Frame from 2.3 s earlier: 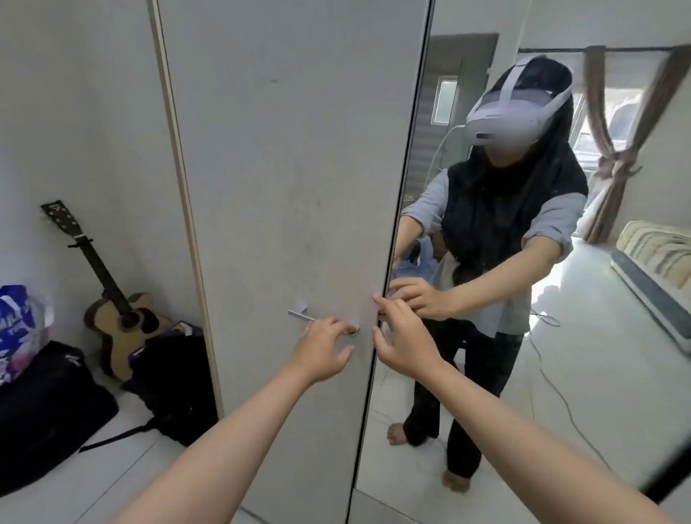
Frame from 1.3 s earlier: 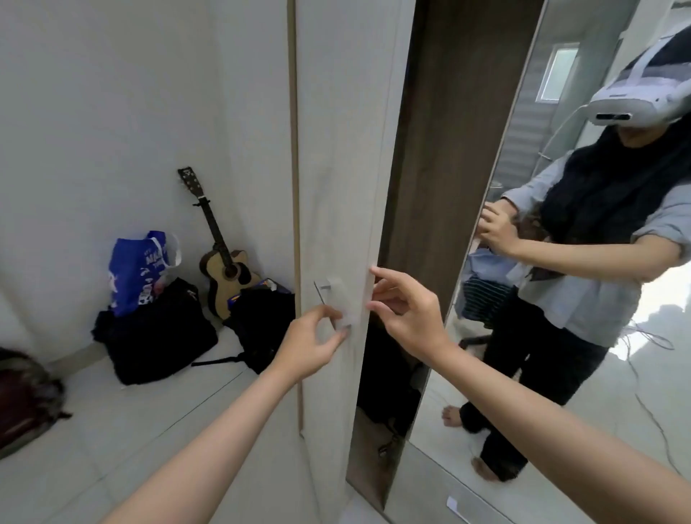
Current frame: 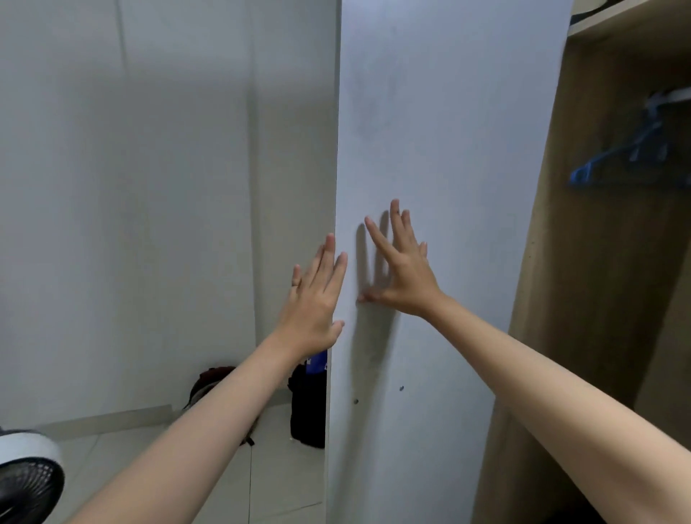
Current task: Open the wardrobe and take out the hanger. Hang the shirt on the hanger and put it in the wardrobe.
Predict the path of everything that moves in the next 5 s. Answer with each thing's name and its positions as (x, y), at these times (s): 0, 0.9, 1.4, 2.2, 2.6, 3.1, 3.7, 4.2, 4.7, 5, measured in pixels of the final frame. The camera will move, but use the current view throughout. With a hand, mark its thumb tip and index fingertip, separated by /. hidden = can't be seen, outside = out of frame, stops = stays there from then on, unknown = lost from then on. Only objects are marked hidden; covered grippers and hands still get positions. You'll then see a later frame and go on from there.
white wardrobe door: (432, 265) (430, 253) (413, 257) (445, 191) stops
blue plastic hanger: (648, 162) (648, 162) (648, 162) (648, 162) (634, 166) (651, 150) (604, 175) (483, 218) (274, 293) outside
left hand: (343, 318)/(342, 251) (329, 276)/(329, 224) (401, 259)/(394, 224) (594, 188)/(595, 158) (573, 180)/(586, 167) (579, 172)/(590, 150) (522, 202)/(521, 167) (383, 251)/(396, 200) (56, 421)/(64, 309) unknown
right hand: (358, 296)/(368, 217) (360, 269)/(363, 219) (410, 243)/(419, 217) (608, 191)/(641, 147) (599, 188)/(624, 142) (614, 175)/(637, 127) (547, 202)/(573, 145) (417, 257)/(432, 196) (188, 376)/(200, 250) outside

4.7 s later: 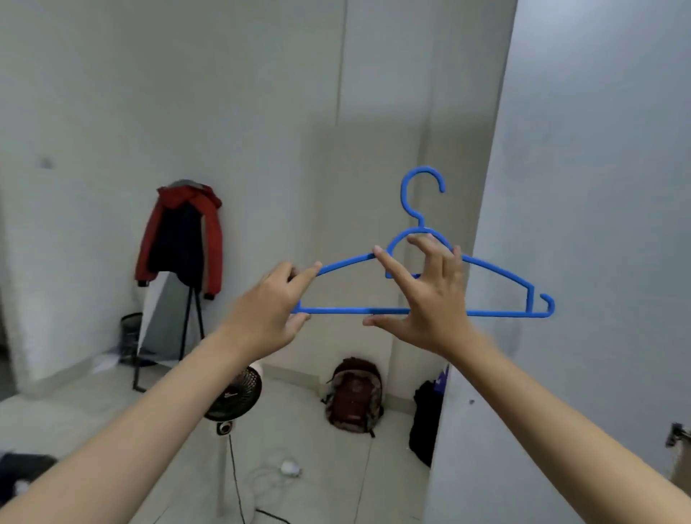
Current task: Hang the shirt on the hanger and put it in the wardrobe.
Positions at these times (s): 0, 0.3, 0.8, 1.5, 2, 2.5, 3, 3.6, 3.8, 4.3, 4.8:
blue plastic hanger: (419, 279) (236, 275) outside outside outside outside outside outside outside outside outside
left hand: (304, 319)/(317, 266) (103, 334)/(118, 267) outside outside outside outside outside outside outside outside outside
right hand: (362, 317)/(381, 247) (204, 327)/(216, 237) outside outside outside outside outside outside outside outside outside

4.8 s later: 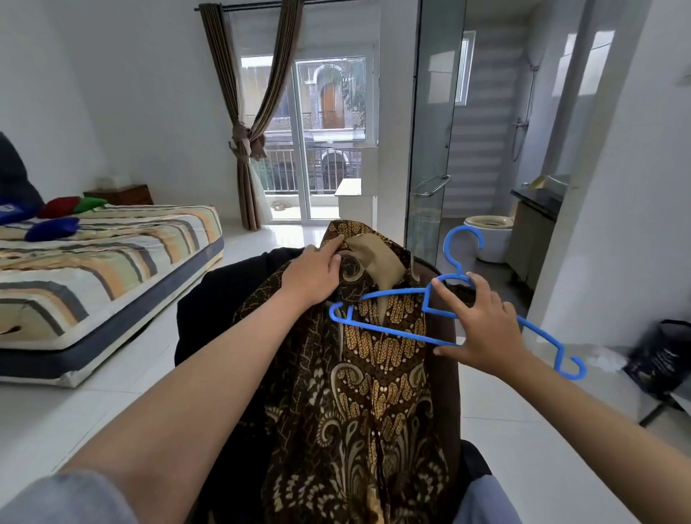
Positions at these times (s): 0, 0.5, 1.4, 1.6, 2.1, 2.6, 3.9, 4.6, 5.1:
blue plastic hanger: (451, 313) (477, 299) (453, 284) (433, 281) (371, 282) (365, 248) (141, 226) (124, 263) (224, 327)
brown batik shirt: (356, 389) (352, 386) (339, 398) (341, 405) (320, 432) (255, 465) (207, 494) outside (263, 523)
left hand: (339, 252)/(342, 231) (341, 254)/(339, 245) (330, 271)/(339, 236) (332, 269)/(351, 238) (305, 226)/(327, 159) (193, 164)/(277, 131) outside/(15, 88) (48, 173)/(68, 120) (123, 239)/(149, 174)
right hand: (434, 357)/(439, 281) (453, 338)/(467, 264) (428, 326)/(449, 246) (412, 329)/(431, 245) (334, 325)/(375, 212) (272, 344)/(357, 89) (494, 487)/(488, 364) unknown

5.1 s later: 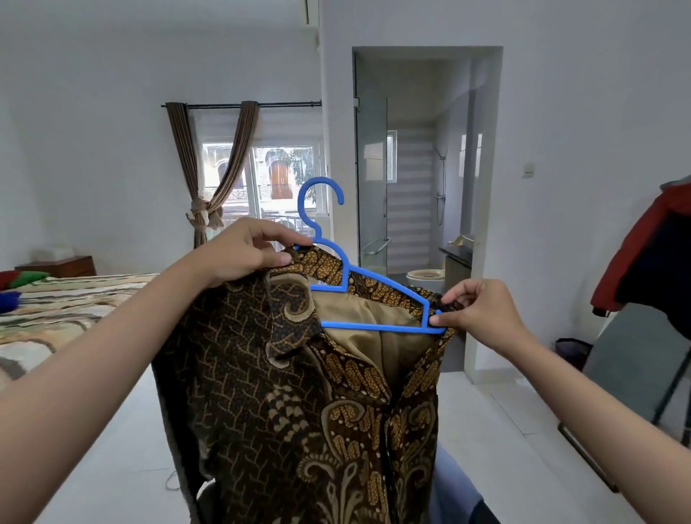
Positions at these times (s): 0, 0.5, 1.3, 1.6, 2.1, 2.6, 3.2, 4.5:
blue plastic hanger: (317, 287) (330, 291) (335, 290) (331, 293) (346, 300) (364, 284) (372, 271) (635, 349)
brown batik shirt: (308, 421) (314, 433) (337, 417) (339, 416) (357, 410) (366, 388) (374, 368) outside
left hand: (289, 260)/(310, 240) (302, 265)/(328, 253) (308, 266)/(328, 255) (299, 269)/(317, 260) (317, 276)/(331, 268) (311, 276)/(331, 252) (315, 267)/(331, 246) (421, 319)/(442, 285)
right hand: (427, 323)/(443, 308) (393, 322)/(401, 305) (369, 271)/(375, 254) (393, 260)/(389, 250) (352, 272)/(353, 260) (369, 250)/(367, 241) (384, 240)/(380, 227) (421, 405)/(442, 290)

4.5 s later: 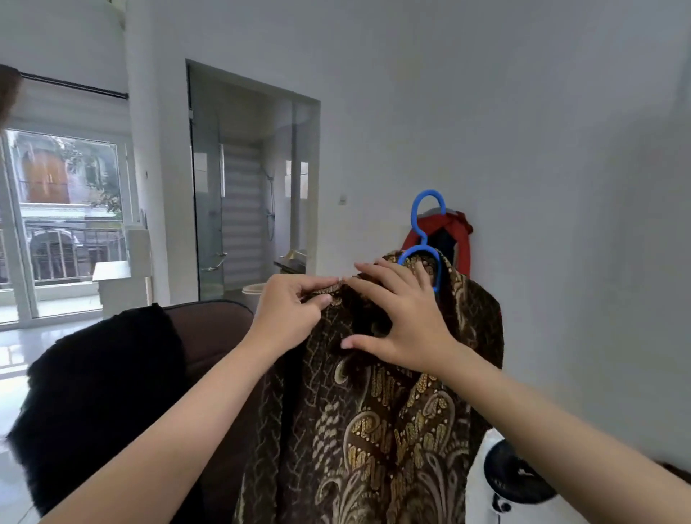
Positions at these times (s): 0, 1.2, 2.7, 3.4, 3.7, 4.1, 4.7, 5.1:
left hand: (329, 295)/(339, 274) outside unknown

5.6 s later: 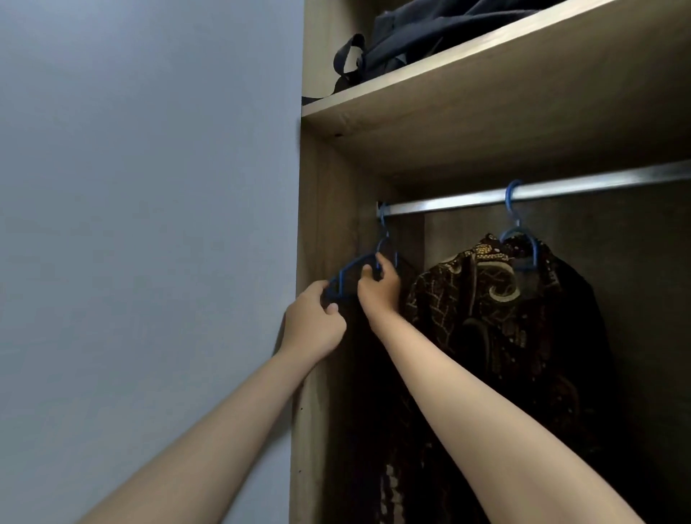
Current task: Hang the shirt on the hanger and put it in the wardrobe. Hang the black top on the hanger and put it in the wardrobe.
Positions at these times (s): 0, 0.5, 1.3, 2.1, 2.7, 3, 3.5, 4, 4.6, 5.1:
blue plastic hanger: (380, 272) (385, 266) (396, 254) (382, 292) hidden hidden hidden hidden hidden hidden
left hand: (334, 302)/(330, 277) (341, 297)/(339, 278) (334, 263)/(334, 243) (154, 322)/(168, 288) unknown
right hand: (365, 265)/(374, 252) (352, 269)/(364, 248) (351, 247)/(354, 232) (239, 292)/(260, 236) unknown

